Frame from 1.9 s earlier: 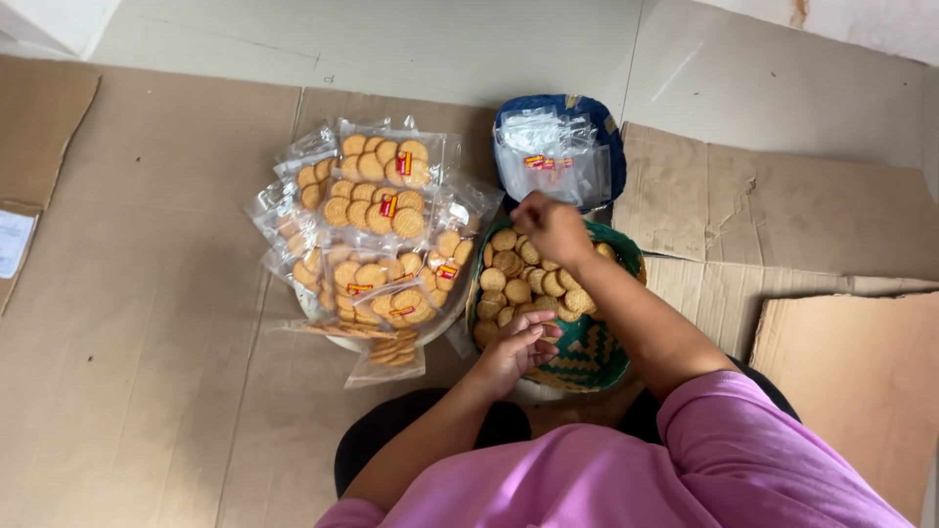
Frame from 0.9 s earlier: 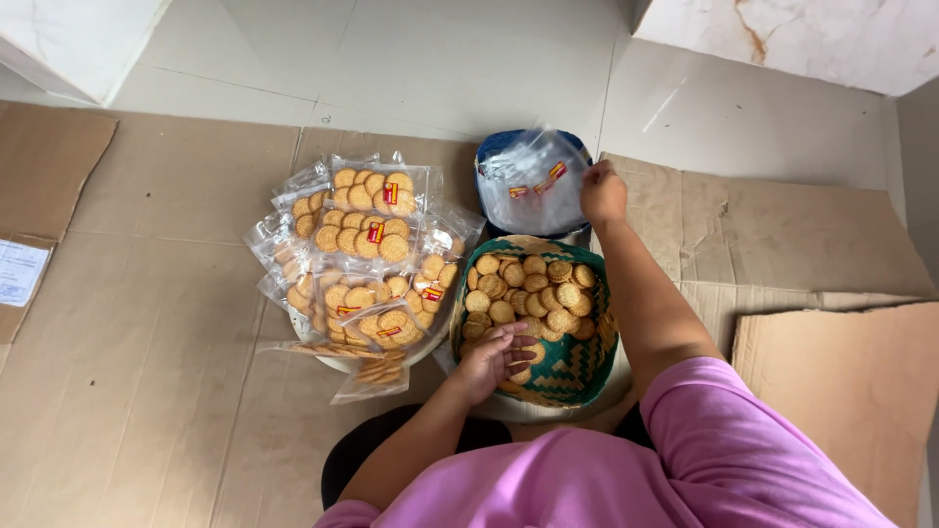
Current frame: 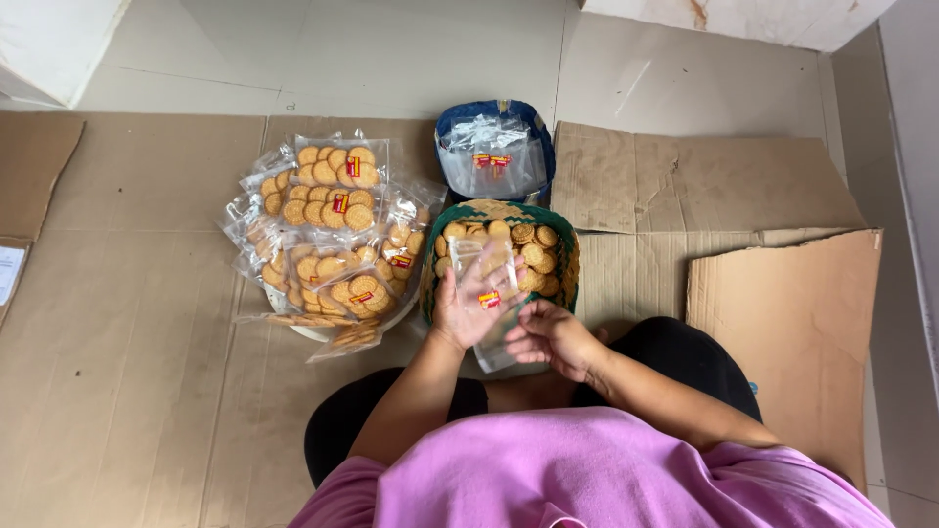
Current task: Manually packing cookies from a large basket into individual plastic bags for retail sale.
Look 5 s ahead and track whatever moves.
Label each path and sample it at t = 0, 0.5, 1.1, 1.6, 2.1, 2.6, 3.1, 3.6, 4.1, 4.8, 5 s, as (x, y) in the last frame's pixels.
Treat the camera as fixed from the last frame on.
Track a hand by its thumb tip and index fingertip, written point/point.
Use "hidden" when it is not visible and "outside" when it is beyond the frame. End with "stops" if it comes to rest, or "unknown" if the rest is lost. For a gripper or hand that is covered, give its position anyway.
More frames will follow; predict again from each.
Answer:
clear plastic bag with red and yellow label: (489, 301) (480, 333) (499, 343) (512, 319) (557, 261) (511, 331) (513, 325) (507, 326) (494, 303) (492, 291) (486, 290)
left hand: (442, 265)/(491, 240) (472, 286)/(516, 284) (488, 293)/(519, 298) (501, 336)/(539, 303) (474, 266)/(488, 257) (520, 310)/(541, 297) (509, 297)/(536, 284) (506, 292)/(531, 281) (470, 272)/(505, 264) (467, 263)/(498, 249) (459, 261)/(491, 249)
right hand: (525, 314)/(523, 315) (500, 296)/(506, 270) (509, 323)/(512, 310) (545, 318)/(554, 312) (591, 278)/(605, 272) (542, 330)/(557, 332) (532, 323)/(548, 318) (528, 305)/(539, 302) (515, 283)/(512, 253) (515, 332)/(514, 320) (532, 326)/(533, 328)

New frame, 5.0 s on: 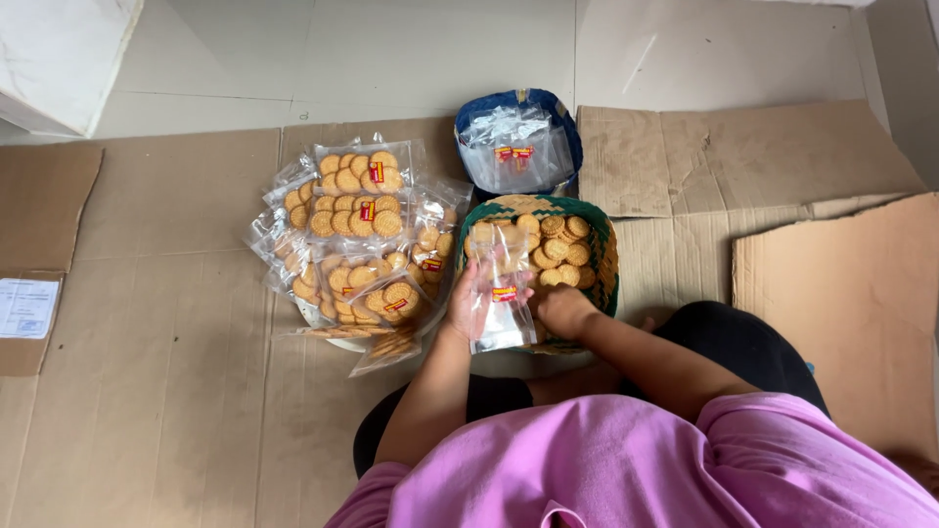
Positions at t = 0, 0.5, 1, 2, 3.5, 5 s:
clear plastic bag with red and yellow label: (500, 287) (503, 294) (519, 308) (500, 285) (503, 236) (518, 244)
round golden cookie: hidden (585, 223) (537, 243) (494, 322) (476, 251) (486, 258)
round golden cookie: hidden hidden hidden hidden (535, 234) (591, 212)
left hand: (470, 259)/(502, 243) (474, 259)/(513, 252) (496, 271)/(537, 268) (465, 247)/(515, 244) (483, 262)/(488, 261) (494, 271)/(492, 268)
right hand: (550, 316)/(552, 317) (606, 224)/(601, 214) (547, 250)/(555, 233) (542, 305)/(536, 285) (545, 232)/(550, 218) (592, 218)/(616, 207)

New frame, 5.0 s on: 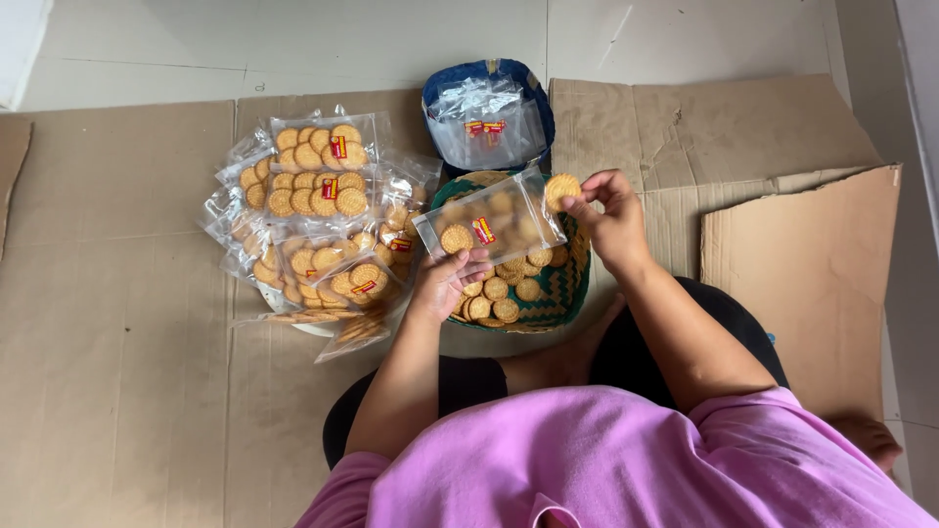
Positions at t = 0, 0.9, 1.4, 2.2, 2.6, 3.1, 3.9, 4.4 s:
clear plastic bag with red and yellow label: (489, 224) (505, 230) (498, 233) (500, 239) (492, 242) (508, 242) (495, 226) (495, 212)
round golden cookie: (456, 239) (471, 238) (461, 234) (467, 236) (456, 246) (483, 279) (472, 261) (459, 238)
round golden cookie: (562, 192) (505, 237) (491, 247) (485, 256) (462, 269) (502, 292) (489, 276) (472, 257)
left hand: (464, 252)/(462, 249) (486, 256)/(488, 252) (473, 246)/(471, 249) (465, 236)/(468, 244) (472, 239)/(464, 236) (454, 250)/(500, 250) (471, 260)/(476, 244) (453, 239)/(459, 223)
right hand: (562, 198)/(586, 187) (529, 250)/(520, 221) (529, 266)/(512, 243) (514, 257)/(505, 244) (510, 249)/(500, 239) (538, 227)/(545, 220) (525, 202)/(535, 199) (536, 177)/(545, 205)

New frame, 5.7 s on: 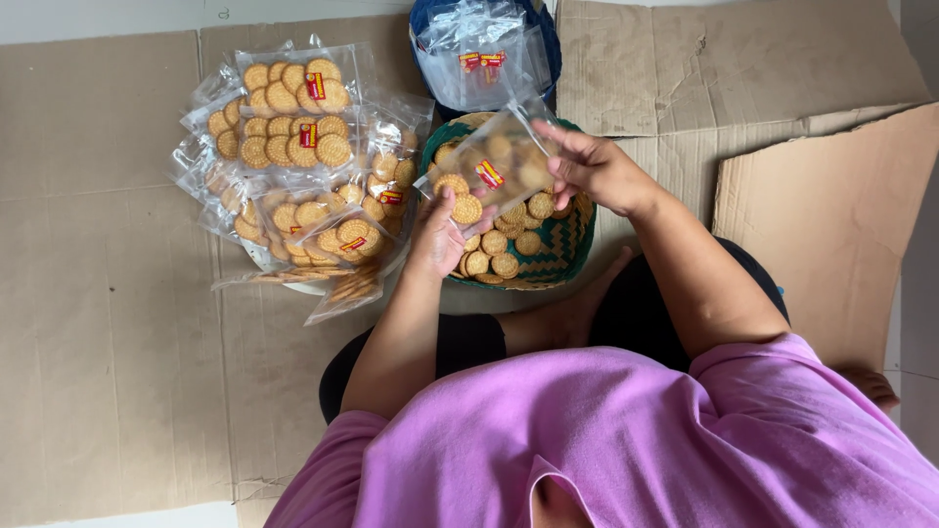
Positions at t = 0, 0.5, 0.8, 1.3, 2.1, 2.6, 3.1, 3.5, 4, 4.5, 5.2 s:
clear plastic bag with red and yellow label: (490, 170) (474, 163) (482, 167) (491, 174) (492, 173) (494, 176) (495, 191) (496, 187) (499, 188) (499, 190) (495, 196)
round golden cookie: hidden hidden hidden (553, 140) (571, 136) (547, 155) (495, 203) (494, 197) (491, 190) (490, 185) (480, 193)
left hand: (444, 185)/(455, 189) (430, 185)/(433, 189) (437, 185)/(435, 188) (449, 187)/(443, 187) (448, 187)/(443, 190) (449, 189)/(449, 177) (476, 202)/(465, 181) (482, 208)/(466, 199) (487, 211)/(477, 202) (463, 187)/(478, 199) (454, 187)/(465, 198)
right hand: (550, 162)/(537, 126) (526, 211)/(524, 192) (545, 183)/(556, 165) (559, 142)/(577, 129) (577, 136)/(594, 125) (551, 151)/(560, 146) (523, 218)/(510, 192) (506, 214)/(513, 194) (503, 208)/(508, 190) (503, 199)/(510, 180) (510, 207)/(506, 180)

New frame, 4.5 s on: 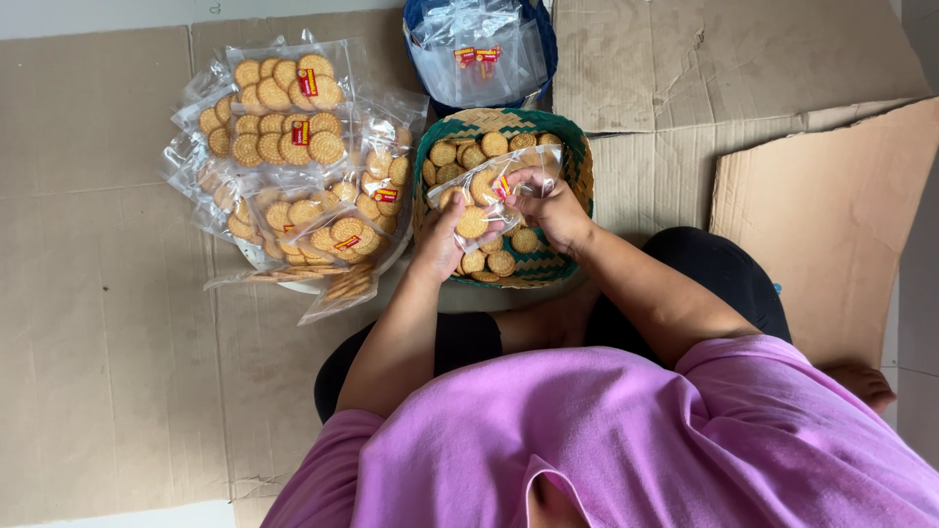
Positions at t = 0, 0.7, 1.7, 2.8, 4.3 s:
clear plastic bag with red and yellow label: (496, 191) (492, 197) (490, 196) (481, 189) (461, 174)
round golden cookie: (453, 199) hidden hidden (435, 204) (428, 185)
round golden cookie: (471, 223) (467, 226) (471, 235) (452, 229) (436, 223)
round golden cookie: (487, 186) (477, 194) (474, 201) (457, 194) (444, 168)
left hand: (460, 188)/(475, 200) (451, 188)/(463, 199) (468, 197)/(471, 196) (447, 194)/(449, 195) (418, 190)/(426, 192)
right hand: (501, 200)/(507, 181) (508, 208)/(503, 181) (517, 219)/(495, 187) (531, 195)/(537, 194) (535, 241)/(531, 229)

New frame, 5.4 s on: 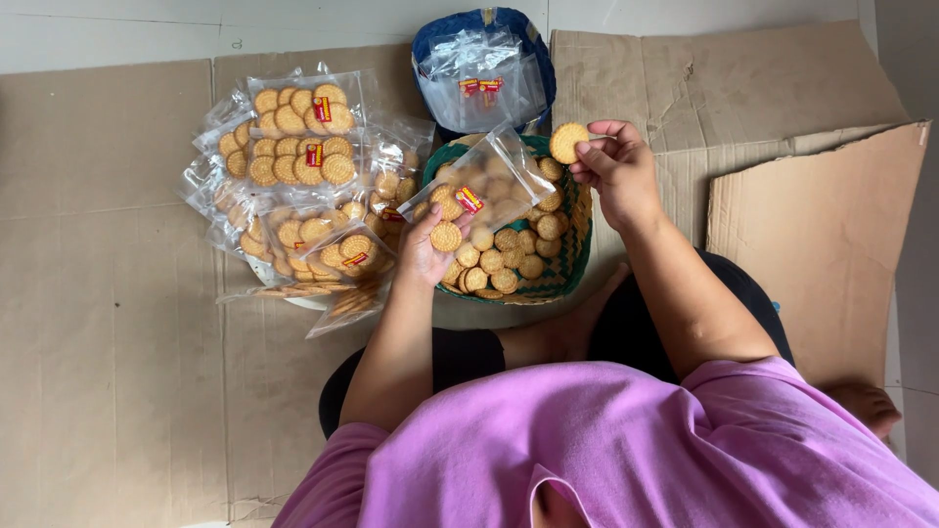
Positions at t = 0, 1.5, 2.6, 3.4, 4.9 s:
round golden cookie: (442, 197) (426, 213) (430, 214) (437, 216) (430, 214)
round golden cookie: (569, 142) (565, 150) (517, 204) (483, 223) (468, 227)
left hand: (432, 204)/(438, 202) (439, 205)/(442, 201) (449, 208)/(450, 194) (463, 210)/(461, 191) (456, 217)/(450, 200)
right hand: (583, 143)/(592, 128) (572, 152)/(582, 139) (530, 212)/(525, 187) (513, 218)/(498, 206) (541, 226)/(537, 213)

